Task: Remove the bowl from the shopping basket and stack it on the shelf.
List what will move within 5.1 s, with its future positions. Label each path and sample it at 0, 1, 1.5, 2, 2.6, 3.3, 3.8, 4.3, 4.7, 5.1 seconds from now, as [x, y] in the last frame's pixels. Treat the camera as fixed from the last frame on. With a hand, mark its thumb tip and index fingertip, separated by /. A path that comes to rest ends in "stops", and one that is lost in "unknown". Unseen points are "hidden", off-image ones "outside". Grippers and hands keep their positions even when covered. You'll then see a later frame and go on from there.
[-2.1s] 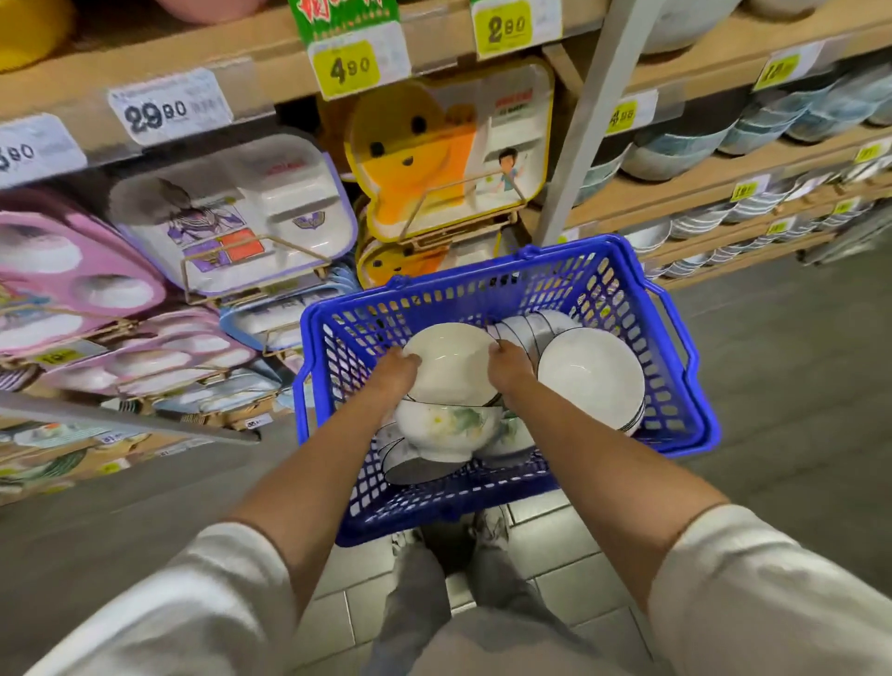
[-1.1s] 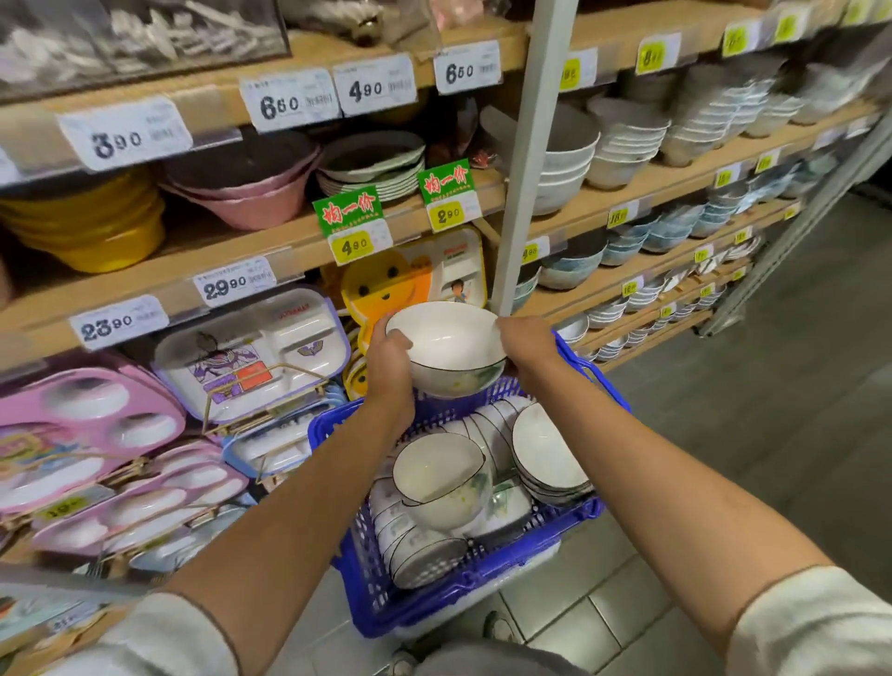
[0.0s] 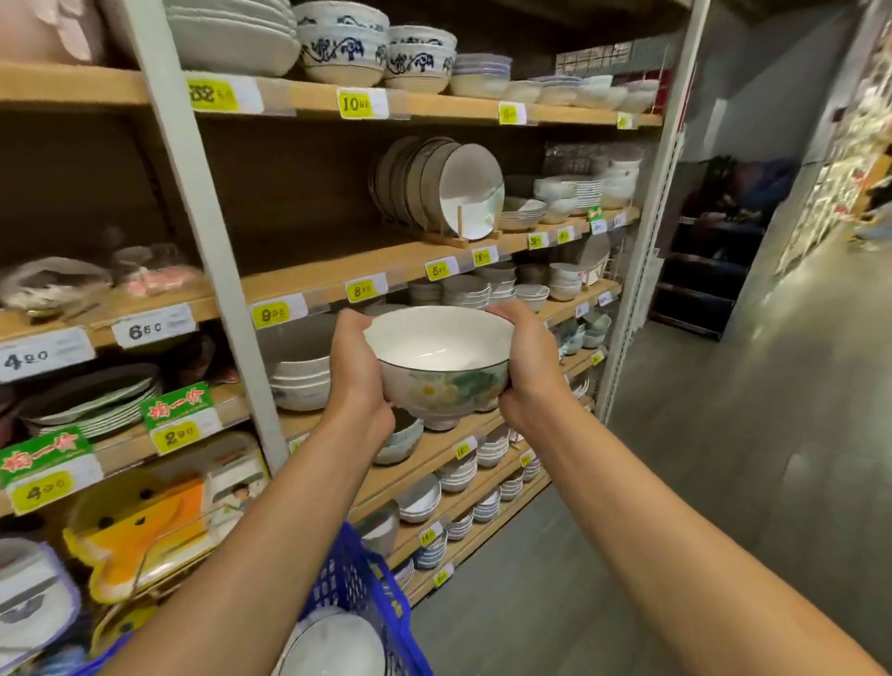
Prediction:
white floral bowl with dark rim: [440, 362] [354, 232] [286, 230] [256, 248] [250, 239] [228, 228] stops
left hand: [375, 320]/[400, 328] [321, 224]/[324, 210] [259, 216]/[243, 220] [228, 233]/[218, 242] [216, 226]/[197, 238] [200, 213]/[201, 220] [199, 213]/[186, 218] [213, 196]/[203, 212] [261, 196]/[262, 199] [261, 262]/[287, 254]
right hand: [488, 311]/[478, 321] [378, 207]/[373, 211] unknown

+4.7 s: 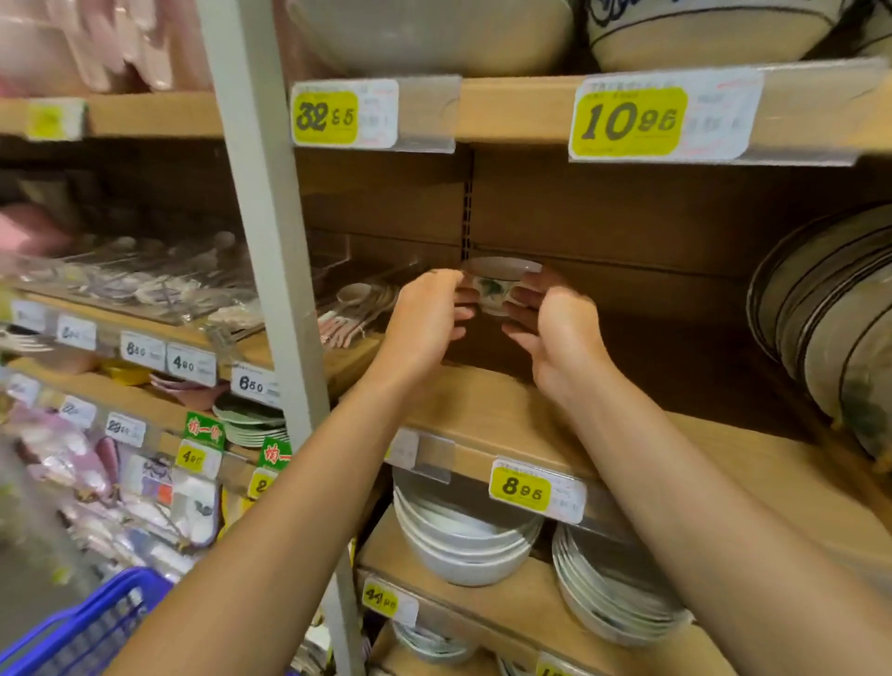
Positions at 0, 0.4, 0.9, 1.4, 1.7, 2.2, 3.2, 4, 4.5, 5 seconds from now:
white floral bowl with dark rim: hidden hidden outside outside outside outside [136, 666] outside outside outside
left hand: [449, 275]/[467, 276] [104, 441]/[151, 447] outside outside outside outside [117, 626]/[134, 638] [81, 576]/[118, 589] outside outside
right hand: [536, 278]/[523, 277] [409, 414]/[377, 412] outside outside outside outside outside/[205, 658] outside outside outside

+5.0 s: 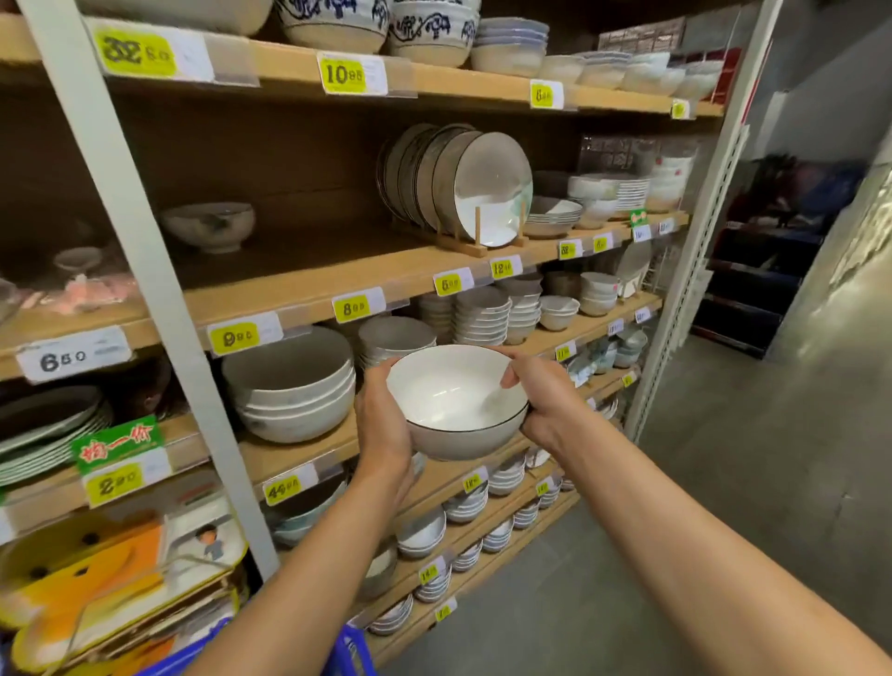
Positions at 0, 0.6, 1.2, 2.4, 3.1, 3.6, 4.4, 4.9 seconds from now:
white floral bowl with dark rim: [457, 401] [392, 272] [309, 230] [281, 244] [274, 248] [275, 247] [283, 238] [223, 164]
left hand: [391, 364]/[419, 358] [325, 248]/[336, 246] [241, 204]/[261, 211] [229, 247]/[238, 227] [222, 249]/[229, 231] [227, 235]/[211, 232] [234, 224]/[257, 219] [159, 146]/[169, 154]
right hand: [509, 391]/[480, 353] [422, 269]/[397, 242] [336, 220]/[320, 202] [307, 218]/[300, 213] [290, 224]/[285, 212] [300, 238]/[262, 219] [294, 216]/[283, 218] [236, 139]/[229, 146]

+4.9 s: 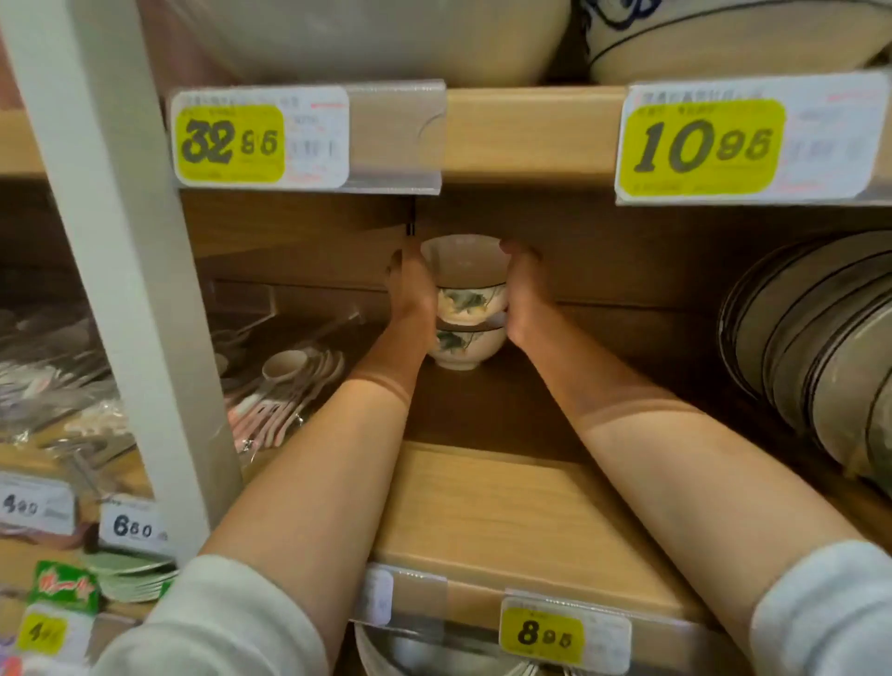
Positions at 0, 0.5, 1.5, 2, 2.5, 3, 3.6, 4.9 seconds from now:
white floral bowl with dark rim: [467, 280] [463, 297] [463, 311] stops
left hand: [412, 250]/[430, 255] [417, 270]/[434, 275] [427, 274]/[428, 291] [426, 278]/[418, 287] [423, 252]/[404, 262] [409, 307]/[446, 302] unknown
right hand: [500, 247]/[490, 255] [493, 270]/[497, 280] [496, 268]/[520, 281] [491, 274]/[519, 284] [563, 249]/[568, 258] [669, 312]/[621, 311] outside outside

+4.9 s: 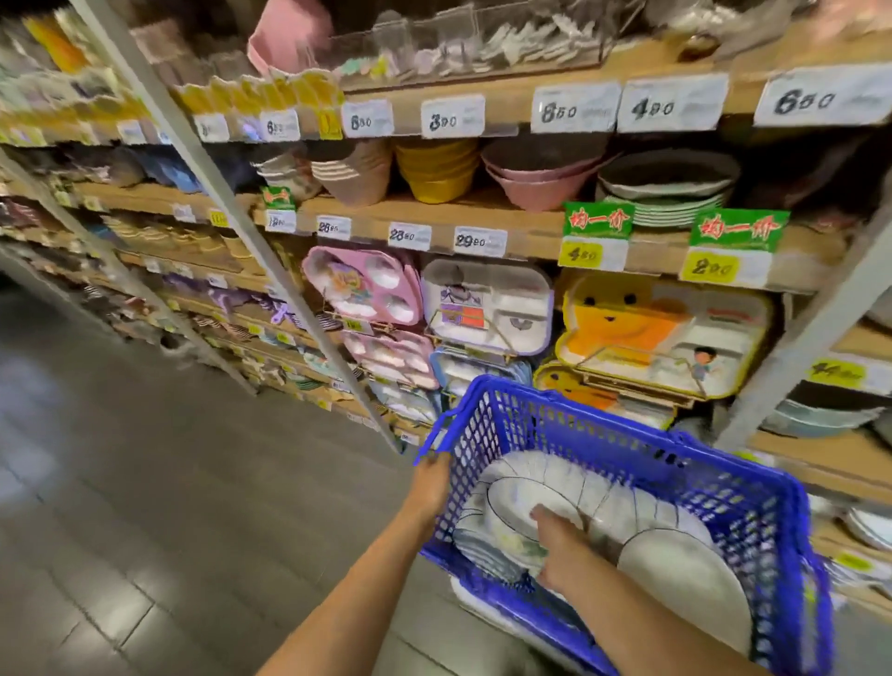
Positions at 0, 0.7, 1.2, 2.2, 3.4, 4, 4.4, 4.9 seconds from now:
white floral bowl with dark rim: [530, 518] [530, 504] [590, 409] hidden outside outside outside outside
left hand: [446, 458]/[455, 469] [523, 474]/[524, 482] [577, 387]/[596, 383] unknown
right hand: [530, 512]/[532, 525] [557, 536]/[587, 538] [657, 467]/[680, 416] unknown

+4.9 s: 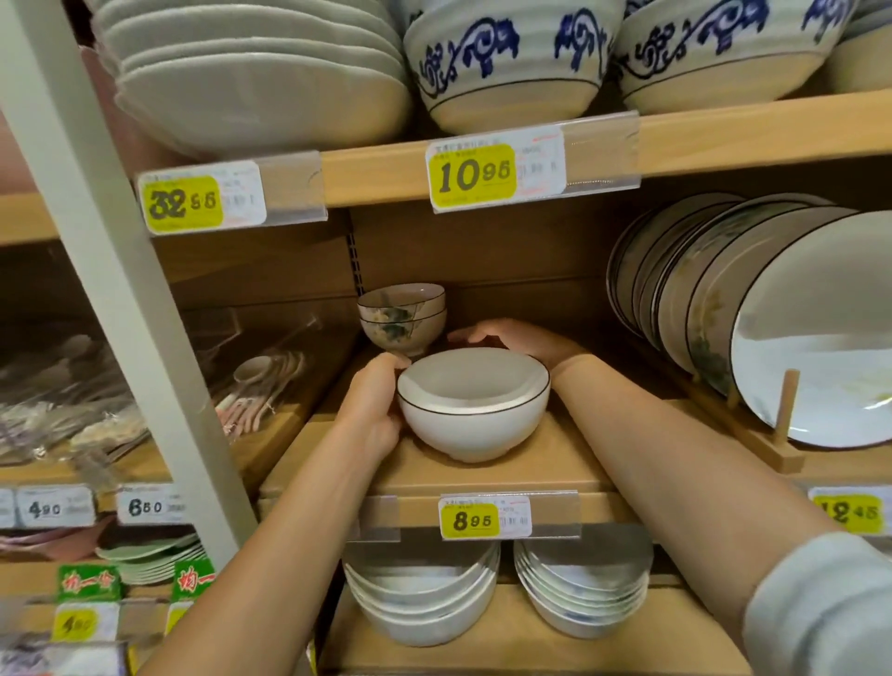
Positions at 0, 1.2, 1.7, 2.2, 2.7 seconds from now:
left hand: [411, 371]/[417, 361] [409, 392]/[430, 350] [415, 373]/[424, 356] [426, 395]/[407, 378] [412, 360]/[439, 363]
right hand: [470, 336]/[451, 339] [493, 393]/[535, 362] [509, 373]/[496, 352] [522, 388]/[507, 353] [515, 352]/[514, 358]

